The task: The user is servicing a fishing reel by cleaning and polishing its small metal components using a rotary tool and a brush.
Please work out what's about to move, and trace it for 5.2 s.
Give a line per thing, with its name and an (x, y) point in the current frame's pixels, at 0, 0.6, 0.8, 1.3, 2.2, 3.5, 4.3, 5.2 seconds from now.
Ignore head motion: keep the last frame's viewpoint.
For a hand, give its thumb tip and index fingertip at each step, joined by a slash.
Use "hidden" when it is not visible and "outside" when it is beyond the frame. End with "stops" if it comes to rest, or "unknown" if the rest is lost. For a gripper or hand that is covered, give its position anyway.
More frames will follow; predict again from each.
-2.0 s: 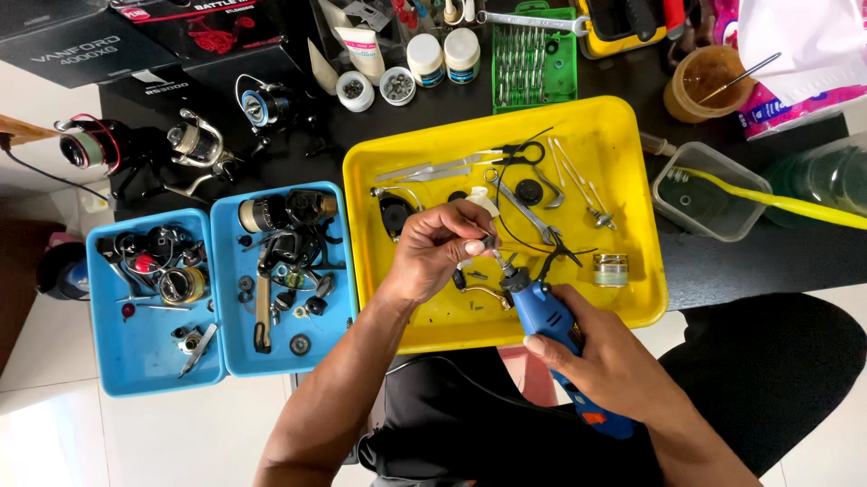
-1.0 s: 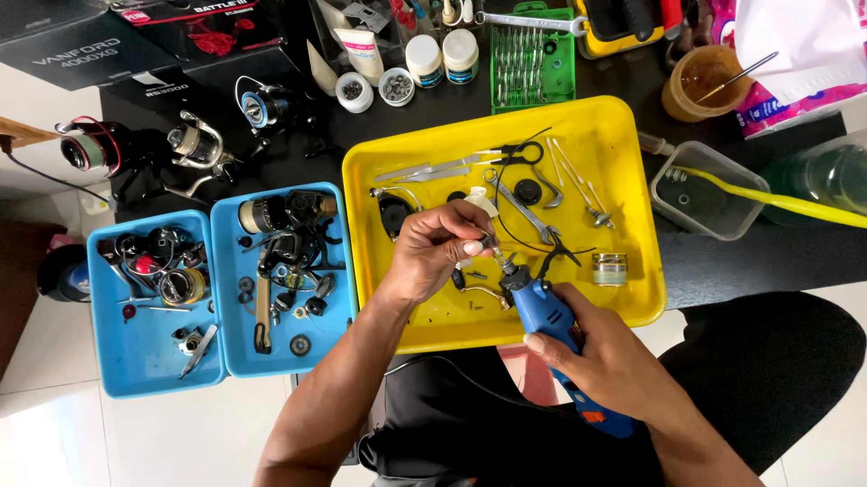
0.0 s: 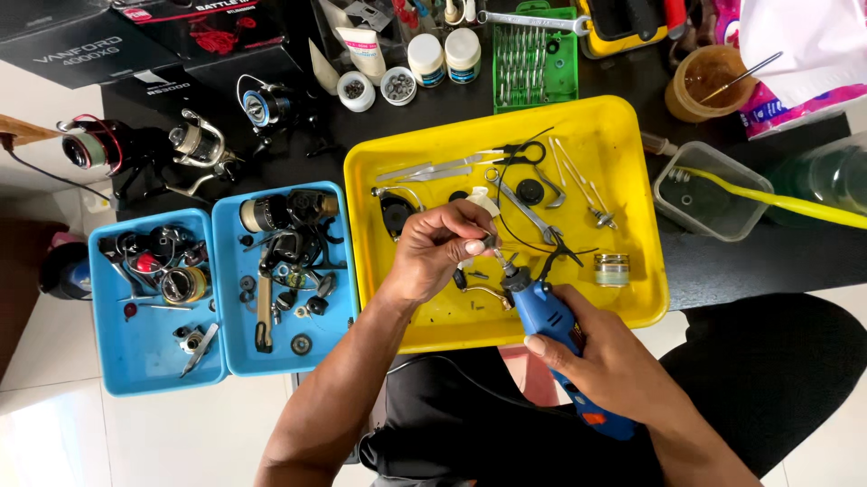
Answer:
blue rotary tool: (564, 348) (584, 285) (575, 230) (615, 220) (608, 218) (591, 222) (582, 227) (560, 318)
small metal reel part: (489, 242) (482, 229) (505, 313) (506, 311) (489, 310) (487, 304) (484, 277) (485, 206)
left hand: (482, 247)/(476, 240) (480, 239)/(474, 225) (507, 323)/(494, 300) (502, 327)/(476, 305) (493, 321)/(470, 311) (489, 317)/(466, 293) (483, 289)/(458, 256) (475, 213)/(454, 162)
right hand: (529, 340)/(538, 317) (559, 241)/(549, 227) (579, 158)/(534, 177) (686, 178)/(609, 159) (672, 183)/(594, 154) (650, 183)/(569, 161) (624, 198)/(549, 179) (533, 308)/(541, 283)

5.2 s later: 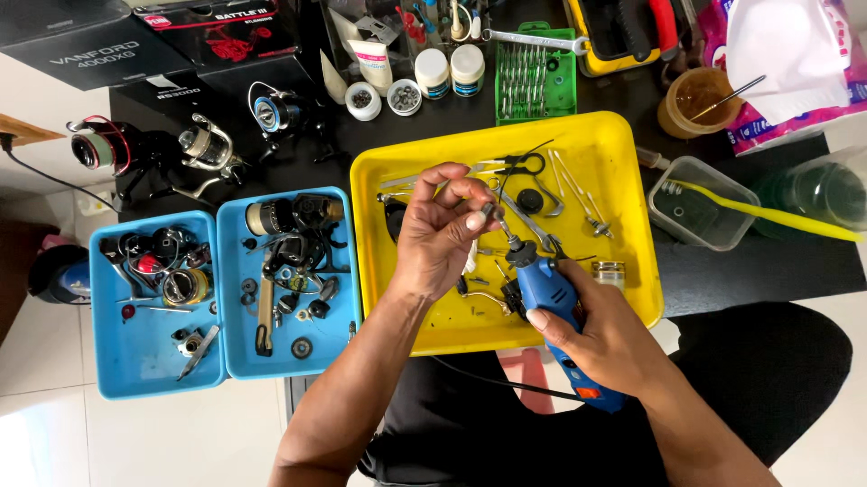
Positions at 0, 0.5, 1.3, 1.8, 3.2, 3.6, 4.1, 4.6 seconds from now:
left hand: (479, 217)/(460, 168) (479, 224)/(469, 200) (477, 223)/(479, 212) stops
right hand: (534, 310)/(541, 287) (525, 320)/(539, 299) (525, 317)/(535, 301) (521, 322)/(531, 293) (522, 320)/(534, 304) (524, 318)/(532, 304) (525, 317)/(537, 306) (522, 319)/(530, 299)

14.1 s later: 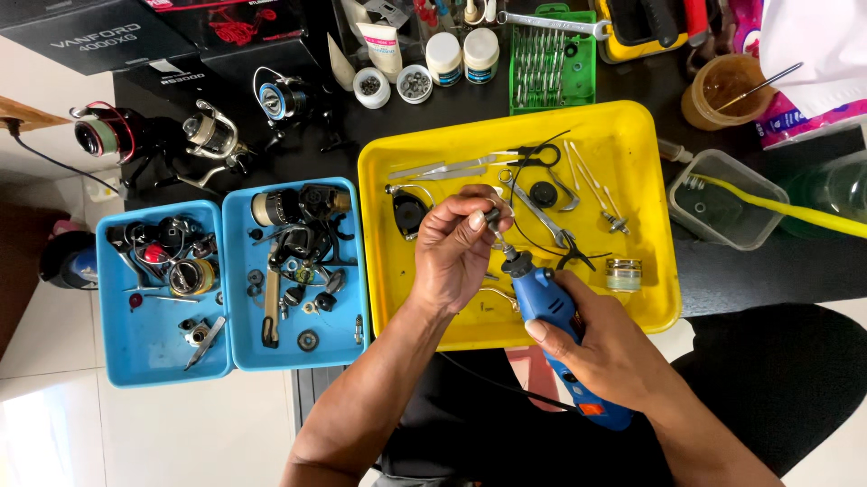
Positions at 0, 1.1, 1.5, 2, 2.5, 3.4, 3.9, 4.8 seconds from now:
left hand: (483, 219)/(488, 208) (476, 227)/(472, 219) (480, 233)/(480, 221) stops
right hand: (532, 323)/(540, 306) (539, 330)/(549, 312) (533, 329)/(551, 322) (534, 326)/(545, 308) (536, 325)/(544, 303) (534, 325)/(543, 304) (533, 326)/(546, 310) (535, 326)/(546, 311)

